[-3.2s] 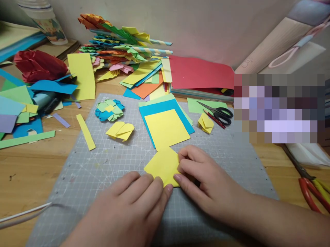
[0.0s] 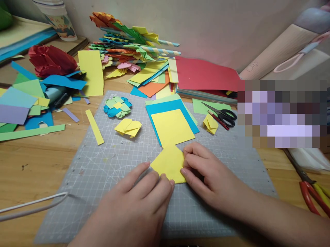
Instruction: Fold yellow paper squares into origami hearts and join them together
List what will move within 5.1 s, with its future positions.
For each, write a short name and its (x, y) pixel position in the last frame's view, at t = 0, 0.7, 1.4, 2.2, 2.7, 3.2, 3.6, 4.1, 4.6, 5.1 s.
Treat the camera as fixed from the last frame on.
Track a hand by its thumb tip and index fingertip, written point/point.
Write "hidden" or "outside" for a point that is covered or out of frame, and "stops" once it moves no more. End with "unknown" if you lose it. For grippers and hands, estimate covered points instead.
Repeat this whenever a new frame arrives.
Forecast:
folded yellow paper sheet: (170, 165) (171, 165) (171, 164) (175, 164) (175, 165) (176, 165) (175, 166) (177, 167) (178, 166) (176, 167)
left hand: (167, 206)/(172, 190) (164, 206)/(172, 189) (174, 197)/(178, 185) (171, 202)/(178, 181) (169, 203)/(176, 187) (172, 193)/(178, 192) (185, 221)/(185, 206) (163, 210)/(178, 193) (146, 167)/(154, 163) (146, 166)/(156, 153)
right hand: (185, 168)/(191, 179) (186, 168)/(192, 178) (184, 167)/(192, 179) (198, 196)/(181, 188) (208, 195)/(204, 201) (210, 193)/(186, 183) (209, 194)/(187, 179) (208, 191)/(188, 179) (207, 189)/(189, 184) (188, 185)/(182, 180)

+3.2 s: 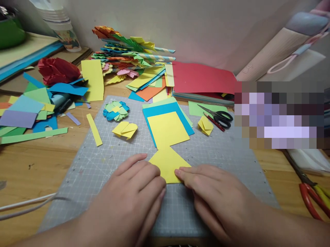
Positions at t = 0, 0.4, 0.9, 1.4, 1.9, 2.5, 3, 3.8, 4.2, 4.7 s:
folded yellow paper sheet: (168, 165) (168, 166) (170, 167) (171, 166) (169, 167) (168, 168) (171, 168) (170, 165) (172, 177) (164, 167)
left hand: (162, 191)/(170, 190) (173, 217)/(176, 205) (154, 207)/(170, 192) (139, 167)/(147, 162) (139, 166)/(150, 154) (139, 167)/(150, 154) (163, 185)/(163, 181) (168, 182)/(174, 176) (167, 190)/(186, 194) (158, 192)/(173, 194)
right hand: (200, 192)/(177, 182) (200, 193)/(180, 178) (199, 190)/(181, 178) (198, 189)/(182, 183) (179, 184)/(175, 180) (180, 184)/(175, 182) (179, 184)/(183, 176) (176, 183)/(172, 174) (193, 180)/(177, 175) (188, 190)/(168, 185)

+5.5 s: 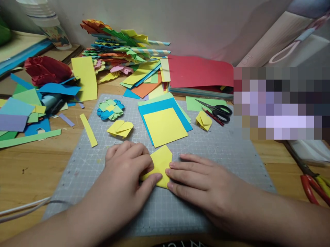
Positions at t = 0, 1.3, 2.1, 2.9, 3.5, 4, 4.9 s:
folded yellow paper sheet: (161, 166) (161, 165) (162, 166) (162, 171) (159, 176) stops
left hand: (159, 173)/(149, 178) (158, 168)/(155, 169) (159, 166)/(153, 168) (162, 172)/(154, 169) (148, 219)/(164, 203) (160, 229)/(168, 204) (164, 228)/(168, 204)
right hand: (189, 197)/(167, 188) (183, 200)/(162, 185) (169, 203)/(152, 188) (169, 180)/(163, 172) (168, 179)/(170, 176) (167, 178)/(170, 175) (169, 177)/(177, 179)

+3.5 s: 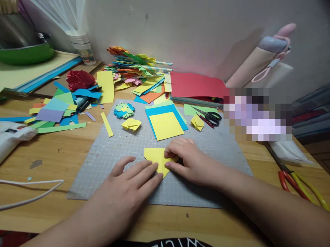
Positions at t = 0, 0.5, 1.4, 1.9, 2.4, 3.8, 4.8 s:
left hand: (151, 188)/(163, 178) (160, 190)/(166, 178) (162, 191)/(166, 177) (158, 182)/(165, 170) (157, 186)/(165, 171) (159, 160)/(157, 157) (158, 155)/(153, 159)
right hand: (167, 163)/(168, 160) (167, 163)/(169, 159) (168, 162)/(174, 162) (169, 161)/(172, 162) (168, 157)/(172, 161) stops

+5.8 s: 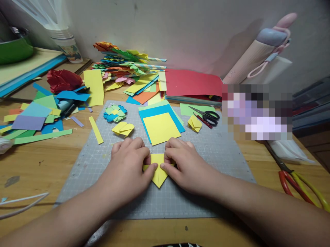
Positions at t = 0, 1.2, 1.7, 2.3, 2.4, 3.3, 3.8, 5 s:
folded yellow paper sheet: (158, 168) (159, 168) (160, 168) (159, 170) (158, 170) (157, 168) (160, 168) (183, 209)
left hand: (155, 163)/(147, 167) (155, 163)/(148, 164) (155, 165)/(147, 164) (155, 165)/(147, 164) (155, 165)/(147, 165) (136, 158)/(135, 159) (159, 178)/(155, 174) (151, 188)/(169, 187)
right hand: (164, 162)/(169, 167) (168, 222)/(165, 220) unknown

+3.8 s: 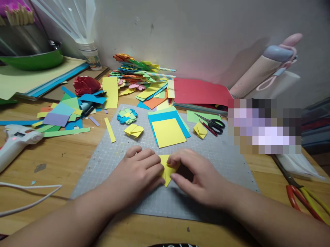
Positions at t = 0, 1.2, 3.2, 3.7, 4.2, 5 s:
folded yellow paper sheet: (166, 168) (187, 204) (165, 177) (165, 178) (164, 166) (164, 171)
left hand: (164, 177)/(161, 174) (158, 183)/(175, 183) (146, 183)/(154, 189) (148, 183)/(155, 188) (157, 172)/(156, 181) (155, 180)/(156, 186)
right hand: (174, 176)/(172, 171) (181, 192)/(175, 172) (263, 130)/(267, 125) unknown

